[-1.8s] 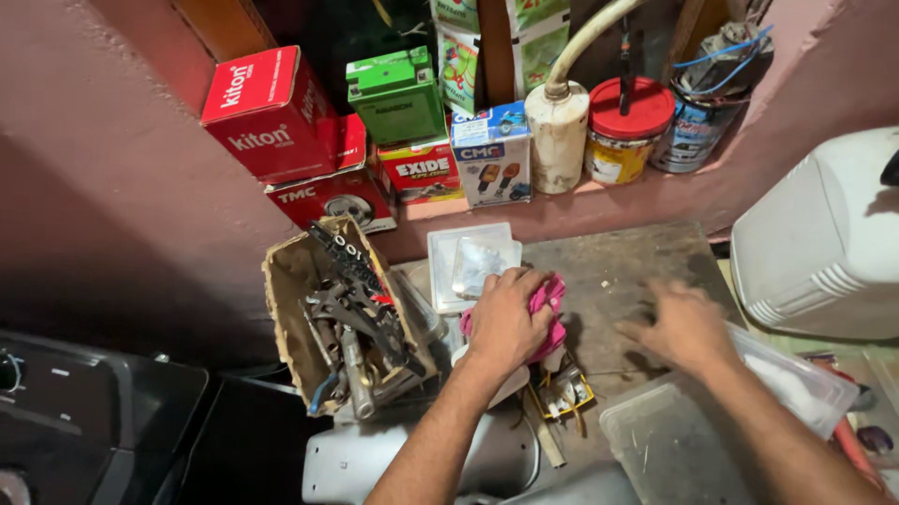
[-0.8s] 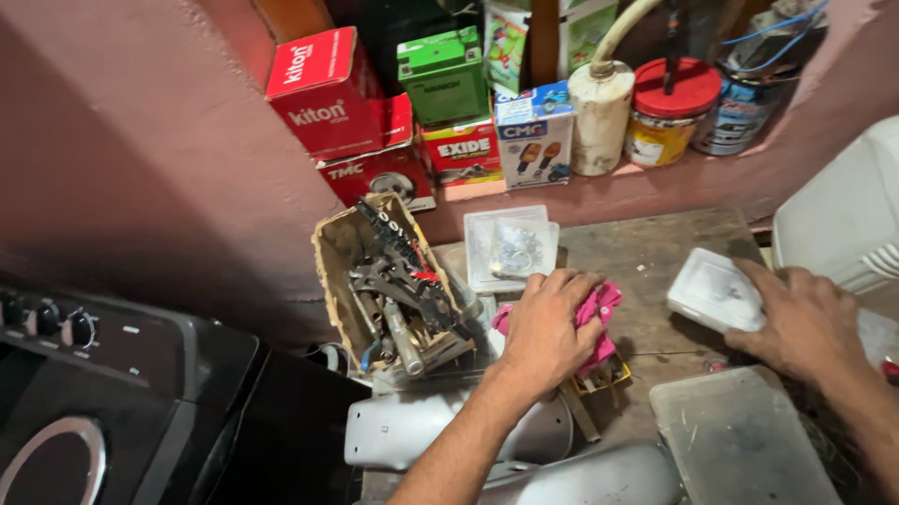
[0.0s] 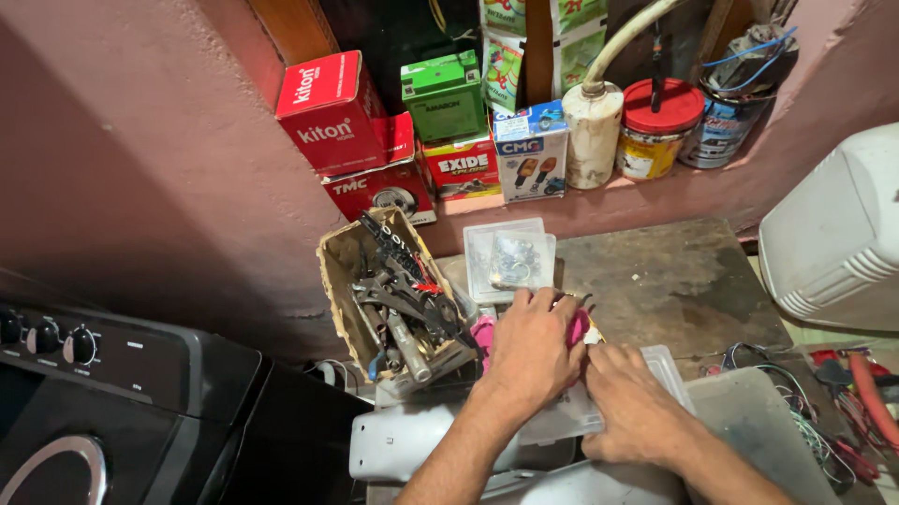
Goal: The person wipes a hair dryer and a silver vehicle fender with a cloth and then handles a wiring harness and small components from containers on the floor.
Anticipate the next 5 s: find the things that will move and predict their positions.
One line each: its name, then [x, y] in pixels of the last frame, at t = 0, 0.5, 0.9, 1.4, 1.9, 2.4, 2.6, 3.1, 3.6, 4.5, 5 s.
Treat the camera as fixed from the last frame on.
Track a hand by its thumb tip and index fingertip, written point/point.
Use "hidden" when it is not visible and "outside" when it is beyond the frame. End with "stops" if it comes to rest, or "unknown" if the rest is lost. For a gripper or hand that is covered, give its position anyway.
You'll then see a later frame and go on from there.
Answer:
pink cloth: [531, 334] [527, 379] [525, 393] [519, 393] [529, 391] [530, 392] [528, 387] [493, 382] [475, 371] [500, 447] [421, 496]
narrow clear plastic box: [607, 398] [607, 411] [606, 418] stops
wide translucent lidded container: [751, 435] [751, 435] [751, 435] [743, 470] [747, 464] [775, 415] [775, 395] [585, 322] [522, 301] [515, 330] [515, 330]
long silver fender with bracket: [590, 488] [590, 488] [590, 488] [590, 488] [590, 488] [590, 488] [590, 488] [590, 488] [590, 488] [590, 488] outside
left hand: [582, 347]/[576, 306] [574, 388]/[566, 350] [574, 396]/[572, 362] [605, 443]/[587, 390] [612, 433]/[606, 386] [603, 424]/[604, 382] [588, 403]/[594, 371] [597, 406]/[579, 362] [548, 379]/[546, 345] [527, 439]/[522, 412] [482, 477]/[486, 463]
right hand: [593, 443]/[585, 376] [592, 457]/[584, 385] [589, 460]/[582, 372] [726, 441]/[770, 398] [716, 425]/[742, 367] [758, 382]/[790, 311] [762, 348]/[797, 286] [605, 283]/[607, 277] [534, 276]/[540, 274] [558, 372]/[564, 327] outside/[514, 475]

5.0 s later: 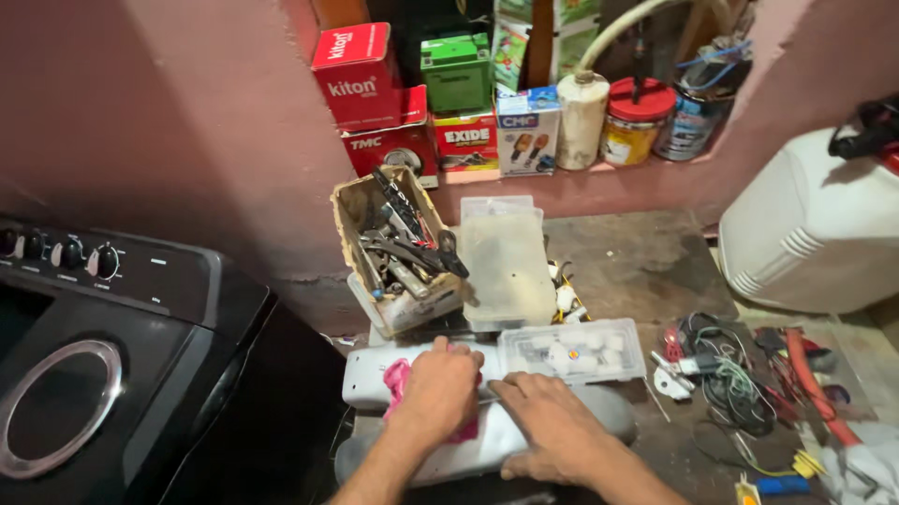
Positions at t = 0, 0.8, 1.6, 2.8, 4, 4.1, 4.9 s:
pink cloth: [413, 396] [415, 374] [409, 366] [406, 374] [386, 354] [384, 353] [390, 382]
narrow clear plastic box: [572, 352] [565, 354] [582, 304] [502, 243] stops
long silver fender with bracket: [492, 438] [520, 429] [520, 429] [516, 424] [558, 414] [567, 413] [628, 363]
short silver fender: [442, 373] [464, 372] [462, 369] [468, 363] [468, 361] [466, 362] [444, 391]
left hand: [467, 383]/[471, 373] [465, 367]/[467, 353] [462, 353]/[466, 348] [444, 359]/[446, 346] [444, 354]/[450, 340] [445, 353]/[450, 341] [436, 395]/[441, 360]
right hand: [509, 473]/[495, 381] [613, 365]/[573, 309] [612, 342]/[622, 263] [495, 427]/[483, 349] [577, 455]/[534, 369] [586, 451]/[542, 367] [713, 443]/[673, 317]

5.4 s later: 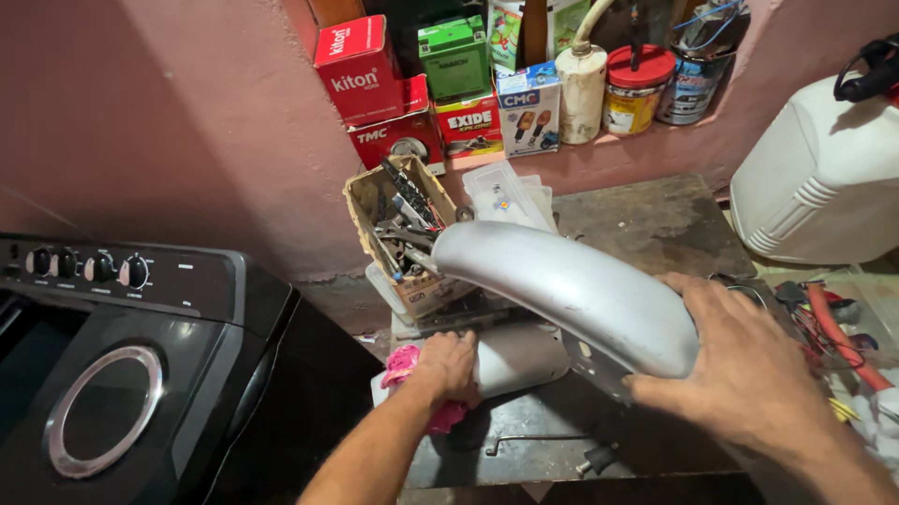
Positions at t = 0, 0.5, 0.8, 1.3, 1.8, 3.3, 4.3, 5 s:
pink cloth: [419, 386] [445, 407] [457, 408] [514, 390] [602, 375] [753, 274] [885, 271] [853, 324]
long silver fender with bracket: [618, 309] [695, 278] [788, 268] [791, 298] outside outside outside outside
short silver fender: [485, 365] [509, 351] [527, 338] [582, 331] [684, 343] [802, 318] [888, 350] outside
left hand: [472, 406]/[465, 343] [498, 415]/[476, 337] [514, 415]/[488, 330] [581, 403]/[557, 305] [674, 406]/[664, 311] [828, 342]/[839, 271] outside outside
right hand: [639, 382]/[675, 279] [681, 359]/[734, 269] [760, 352]/[848, 290] [772, 371]/[876, 300] outside outside outside outside

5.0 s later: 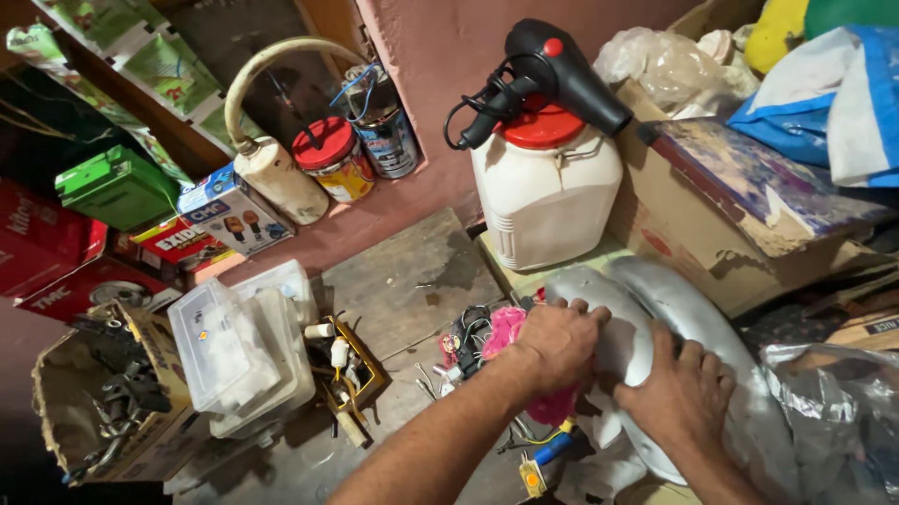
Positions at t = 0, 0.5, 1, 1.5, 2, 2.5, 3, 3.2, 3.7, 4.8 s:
pink cloth: [523, 358] [533, 382] [539, 400] [458, 360] [377, 428] [339, 450] [362, 427] [399, 414] [452, 372] [433, 375]
tangled wiring harness: [475, 341] [475, 341] [475, 341] [475, 341] [475, 341] [475, 341] [475, 341] [475, 341] [487, 357] [476, 354]
small bundle of red and black wires: hidden [525, 314] [525, 314] [525, 314] [525, 314] [525, 314] [525, 314] [525, 314] [532, 305] [521, 277]
left hand: [591, 361]/[599, 319] [577, 372]/[589, 328] [574, 366]/[560, 324] [436, 309]/[437, 310] [369, 403]/[371, 385] [337, 429]/[337, 412] [366, 411]/[362, 393] [402, 398]/[398, 375] [463, 364]/[452, 335] [442, 375]/[433, 343]
right hand: [618, 387]/[658, 319] [588, 384]/[638, 332] [610, 401]/[642, 334] [486, 363]/[476, 336] [376, 447]/[392, 399] [369, 469]/[390, 401] [430, 415]/[428, 377] [505, 359]/[515, 336] [543, 329]/[552, 329] [528, 301]/[540, 289]

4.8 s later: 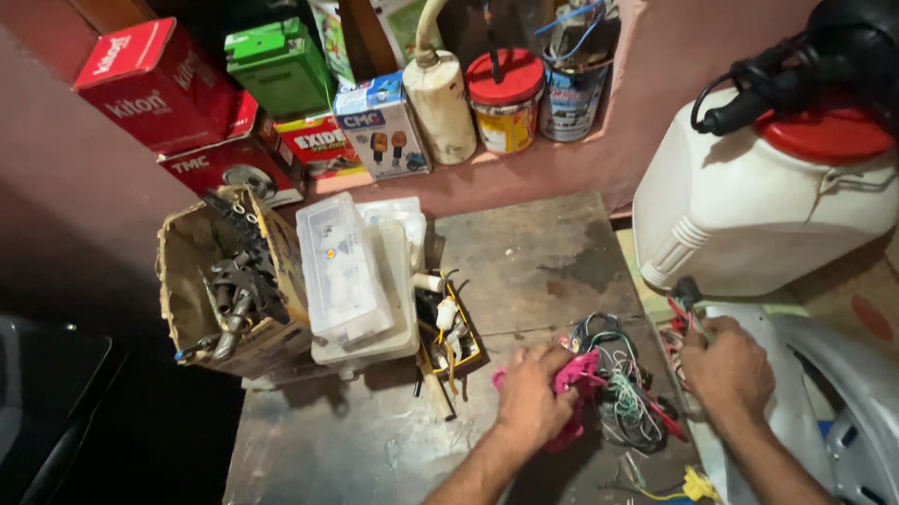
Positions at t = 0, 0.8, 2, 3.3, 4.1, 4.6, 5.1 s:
pink cloth: [565, 393] [538, 436] [581, 376] [455, 426] [427, 433] [428, 450] [426, 456]
tangled wiring harness: [621, 386] [617, 376] [633, 379] [507, 407] [489, 408] [486, 418] [492, 420]
small bundle of red and black wires: [688, 311] [646, 358] hidden hidden hidden hidden hidden
blue cylindrical component with yellow wires: [685, 499] [685, 499] [667, 496] hidden hidden hidden hidden
left hand: [576, 396]/[574, 357] [622, 479]/[611, 449] [638, 470]/[674, 374] [511, 495]/[534, 414] [482, 459]/[506, 419] outside/[527, 426] outside/[521, 428]
right hand: [692, 343]/[708, 333] [633, 374]/[653, 346] [643, 469]/[702, 412] [553, 479]/[560, 411] [523, 491]/[536, 414] [578, 496]/[583, 427] outside/[650, 476]

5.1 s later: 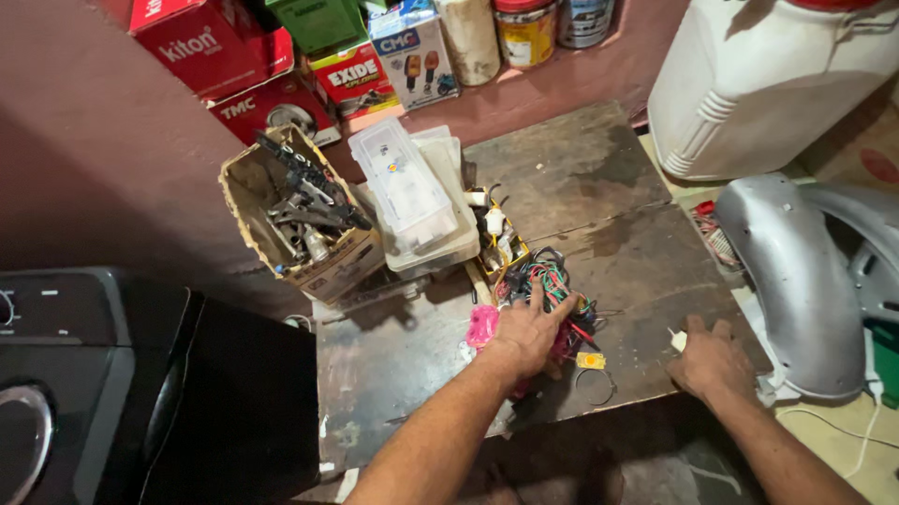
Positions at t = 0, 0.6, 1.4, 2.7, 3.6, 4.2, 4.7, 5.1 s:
pink cloth: [494, 332] [489, 326] [441, 338] [447, 378] [421, 381] [402, 377] [391, 368] [374, 358]
tangled wiring harness: [548, 295] [538, 295] [494, 300] [493, 308] [454, 306] stops
small white and yellow LED board: [680, 341] [584, 317] hidden hidden hidden hidden hidden hidden
left hand: [553, 381]/[577, 294] [549, 360]/[570, 314] [496, 343]/[513, 317] [513, 414]/[506, 314] [474, 396]/[453, 305] [459, 409]/[453, 302] [445, 382]/[454, 297] [413, 354]/[440, 301]
right hand: [672, 366]/[692, 324] [588, 347]/[583, 297] [528, 335]/[513, 294] [525, 361]/[532, 314] [469, 356]/[483, 308] [484, 360]/[501, 312] [484, 309]/[503, 261] [469, 313]/[491, 289]

